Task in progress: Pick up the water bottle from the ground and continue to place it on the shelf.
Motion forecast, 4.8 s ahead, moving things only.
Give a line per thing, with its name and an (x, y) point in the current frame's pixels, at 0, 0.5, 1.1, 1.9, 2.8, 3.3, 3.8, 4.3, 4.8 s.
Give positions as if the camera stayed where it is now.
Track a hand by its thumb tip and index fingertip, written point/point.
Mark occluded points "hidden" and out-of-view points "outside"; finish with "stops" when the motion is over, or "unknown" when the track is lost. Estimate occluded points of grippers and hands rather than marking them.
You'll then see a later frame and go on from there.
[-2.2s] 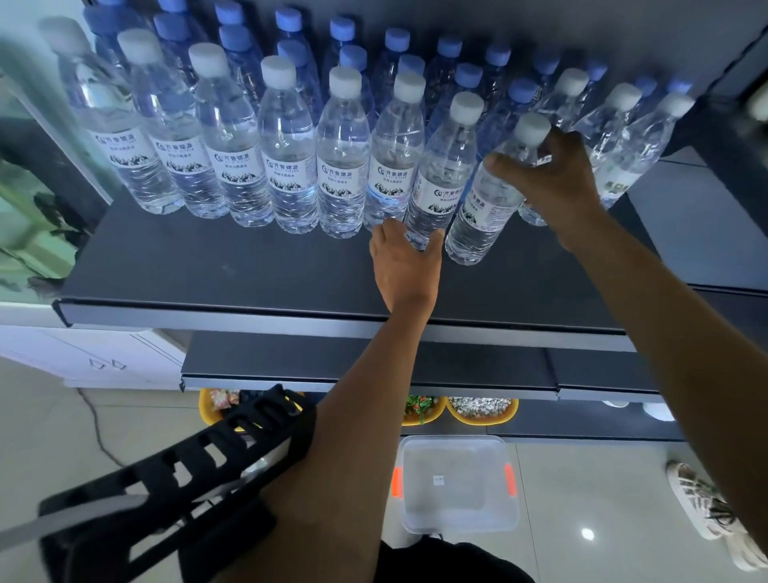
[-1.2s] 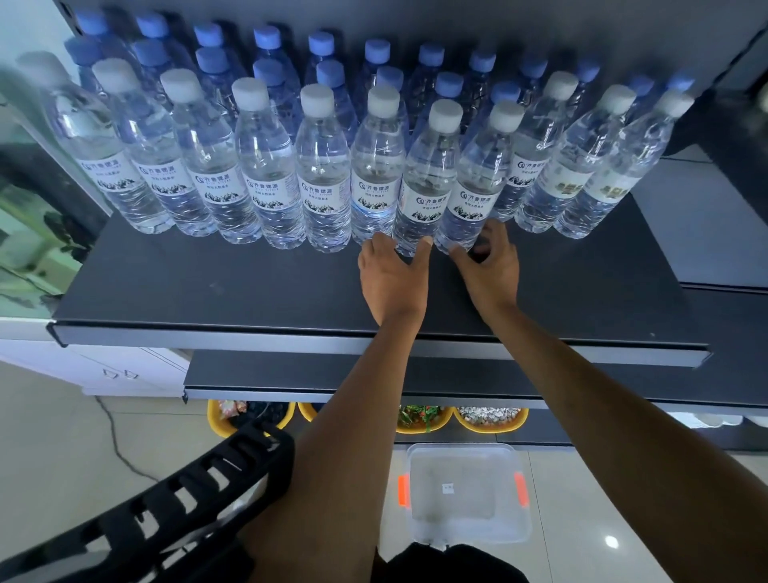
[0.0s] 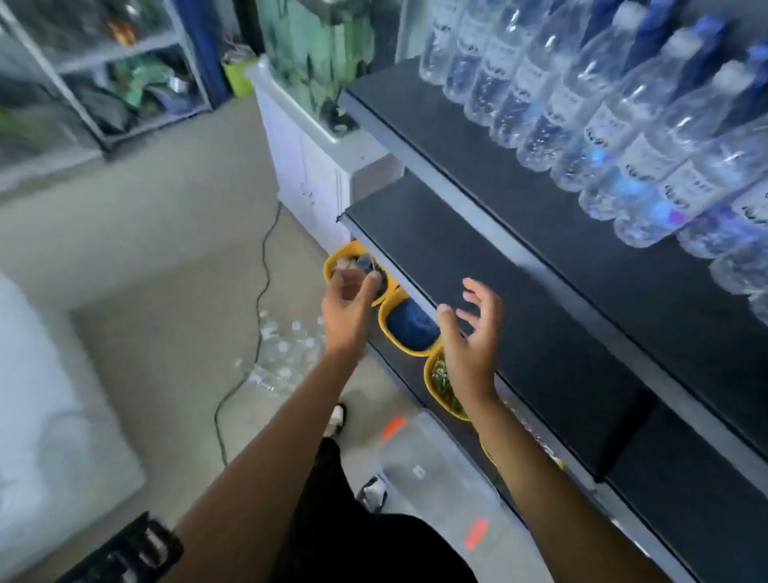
white-capped water bottle: hidden (269, 379) (290, 373) (306, 324) (664, 141) (685, 198) (691, 213) (713, 219) (749, 226)
white-capped water bottle: hidden (300, 371) (323, 365) (331, 323) (745, 170) outside outside outside outside
left hand: (368, 285)/(363, 294) (289, 376)/(279, 383) (298, 377)/(283, 371) (320, 324)/(304, 323) (719, 89)/(684, 120) (732, 171)/(711, 161) (650, 249)/(638, 220) (662, 273)/(640, 243) (697, 275)/(659, 259)
right hand: (436, 313)/(452, 291) (335, 392)/(341, 373) (321, 366)/(329, 353) (330, 323)/(340, 310) outside outside outside (740, 283)/outside (700, 296)/(742, 305)

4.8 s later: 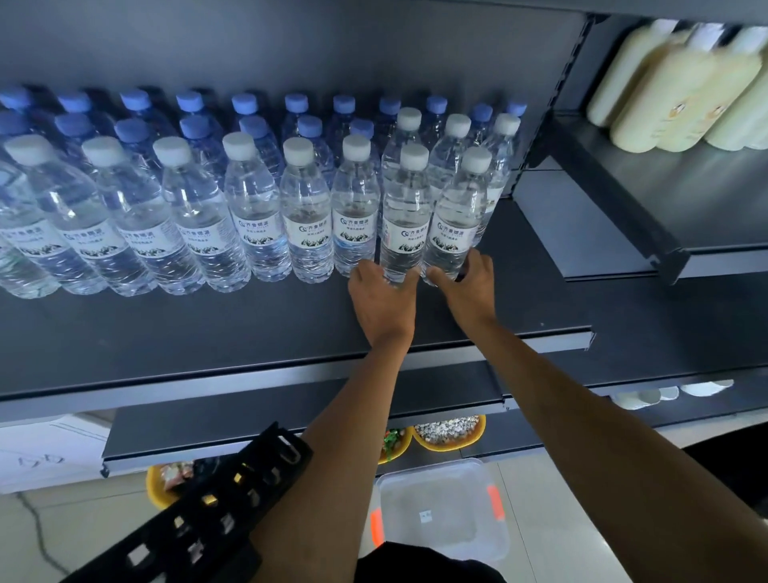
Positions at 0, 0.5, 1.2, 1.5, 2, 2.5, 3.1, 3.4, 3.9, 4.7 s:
white-capped water bottle: (457, 219) (445, 207) (446, 203) stops
white-capped water bottle: (249, 548) (249, 548) (249, 548) (249, 548) (249, 548) (249, 548) (250, 539) (250, 538) (214, 550) (151, 432)
white-capped water bottle: (267, 523) (267, 523) (267, 523) (267, 523) (267, 523) (267, 523) (266, 520) (265, 520) (231, 519) (215, 399)
left hand: (415, 268)/(387, 276) (403, 258)/(385, 272) (403, 256)/(386, 273) (397, 274)/(381, 286) (250, 459)/(248, 472) outside (260, 539)/(237, 544) (256, 536)/(242, 538) (221, 538)/(207, 543) (136, 364)/(154, 355)
right hand: (429, 273)/(450, 255) (432, 261)/(445, 243) (428, 261)/(451, 230) (431, 263)/(460, 240) (327, 447)/(329, 418) outside/(258, 572) (258, 539)/(269, 508) (262, 526)/(266, 509) (230, 526)/(233, 502) (197, 342)/(199, 323)

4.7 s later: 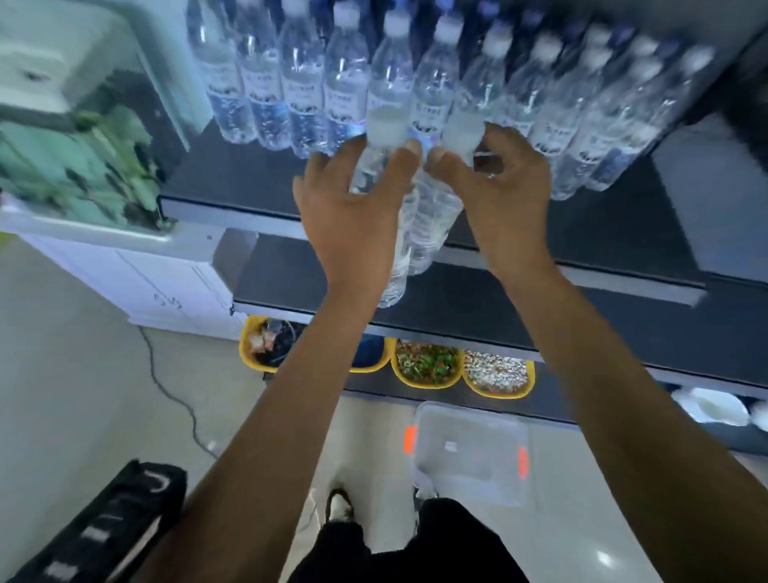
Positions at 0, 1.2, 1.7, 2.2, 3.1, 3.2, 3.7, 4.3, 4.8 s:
white-capped water bottle: (386, 210) (616, 173) (608, 168) (614, 160) (616, 151) (616, 151) (607, 169) stops
white-capped water bottle: (439, 195) (696, 174) (707, 173) (690, 165) (680, 152) (680, 152) (679, 156) hidden hidden
left hand: (408, 147)/(397, 159) (661, 180)/(615, 154) (616, 216)/(585, 192) (616, 205)/(588, 200) (618, 192)/(587, 200) (619, 194)/(587, 201) (574, 210)/(556, 222) (285, 316)/(279, 328) (209, 445)/(207, 457)
right hand: (435, 152)/(447, 134) (664, 161)/(700, 137) (672, 197)/(712, 157) (632, 213)/(668, 193) (618, 199)/(652, 189) (616, 200)/(652, 191) (613, 232)/(667, 215) (346, 343)/(342, 322) (274, 457)/(268, 434)

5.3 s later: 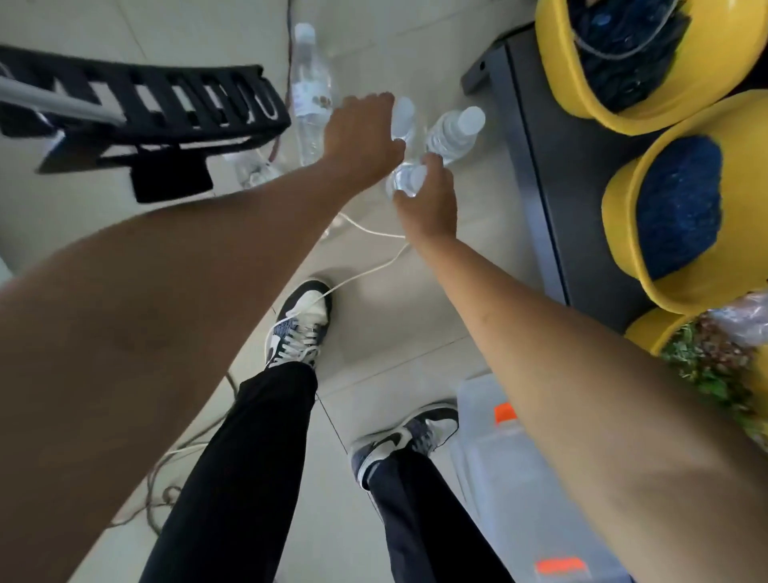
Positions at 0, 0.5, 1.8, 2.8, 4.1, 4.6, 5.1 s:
white-capped water bottle: (408, 180) (441, 192) hidden hidden hidden hidden hidden
left hand: (397, 138)/(383, 106) (411, 136)/(399, 104) unknown
right hand: (401, 191)/(417, 166) (438, 204)/(450, 176) unknown

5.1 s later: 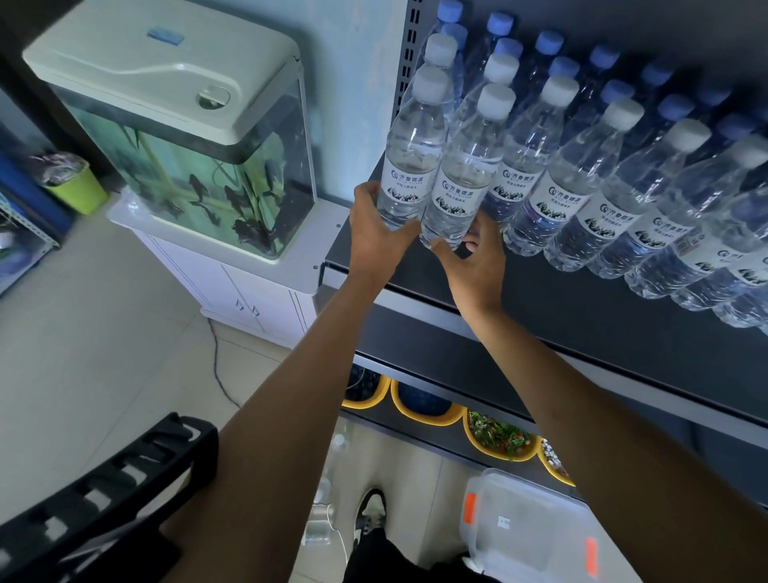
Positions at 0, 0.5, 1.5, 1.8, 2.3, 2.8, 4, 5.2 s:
white-capped water bottle: (467, 171) (488, 169) stops
white-capped water bottle: hidden hidden hidden (315, 513) (316, 481) (289, 464) (555, 249) (508, 205)
white-capped water bottle: (340, 442) (340, 442) (340, 442) (340, 442) (336, 447) (317, 452) (623, 265) (568, 224)
left hand: (420, 224)/(382, 192) (407, 277)/(357, 241) (320, 551)/(295, 559) (320, 503)/(295, 513) (323, 481)/(311, 478) (298, 463)/(284, 457) (590, 188)/(567, 160) (509, 254)/(471, 244)
right hand: (431, 239)/(461, 208) (451, 263)/(472, 230) (366, 512)/(357, 491) (336, 476)/(337, 446) (335, 446)/(338, 434) (309, 454)/(317, 438) (628, 206)/(647, 202) (529, 263)/(581, 229)

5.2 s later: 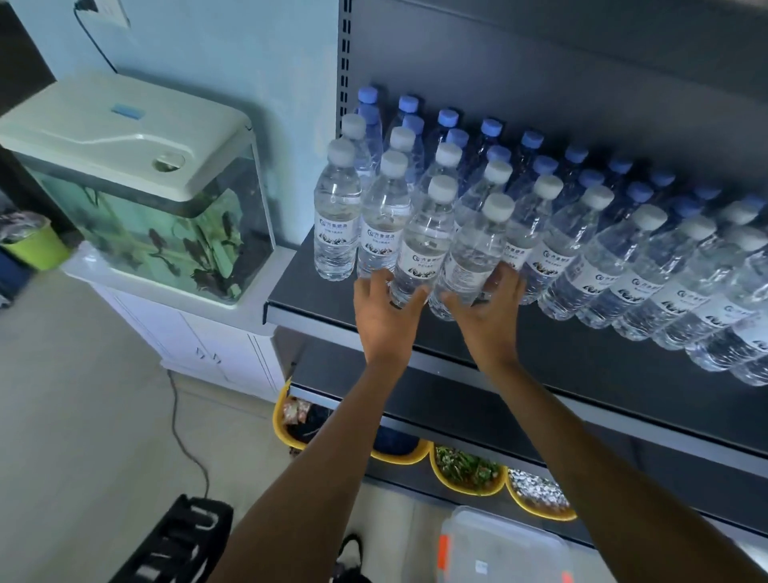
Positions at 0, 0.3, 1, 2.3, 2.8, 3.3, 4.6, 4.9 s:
white-capped water bottle: outside outside outside outside outside outside (187, 446) (338, 362)
white-capped water bottle: (245, 548) (245, 548) (245, 548) (245, 548) (245, 548) (251, 538) (219, 383) (381, 290)
left hand: (427, 286)/(396, 279) (418, 284)/(395, 280) (422, 287)/(398, 288) outside outside outside (230, 467)/(207, 448) (387, 390)/(361, 363)
right hand: (445, 293)/(485, 262) (456, 302)/(477, 276) (451, 306)/(477, 274) outside/(324, 566) outside/(281, 561) (263, 567)/(273, 535) (278, 474)/(264, 416) (448, 411)/(441, 313)

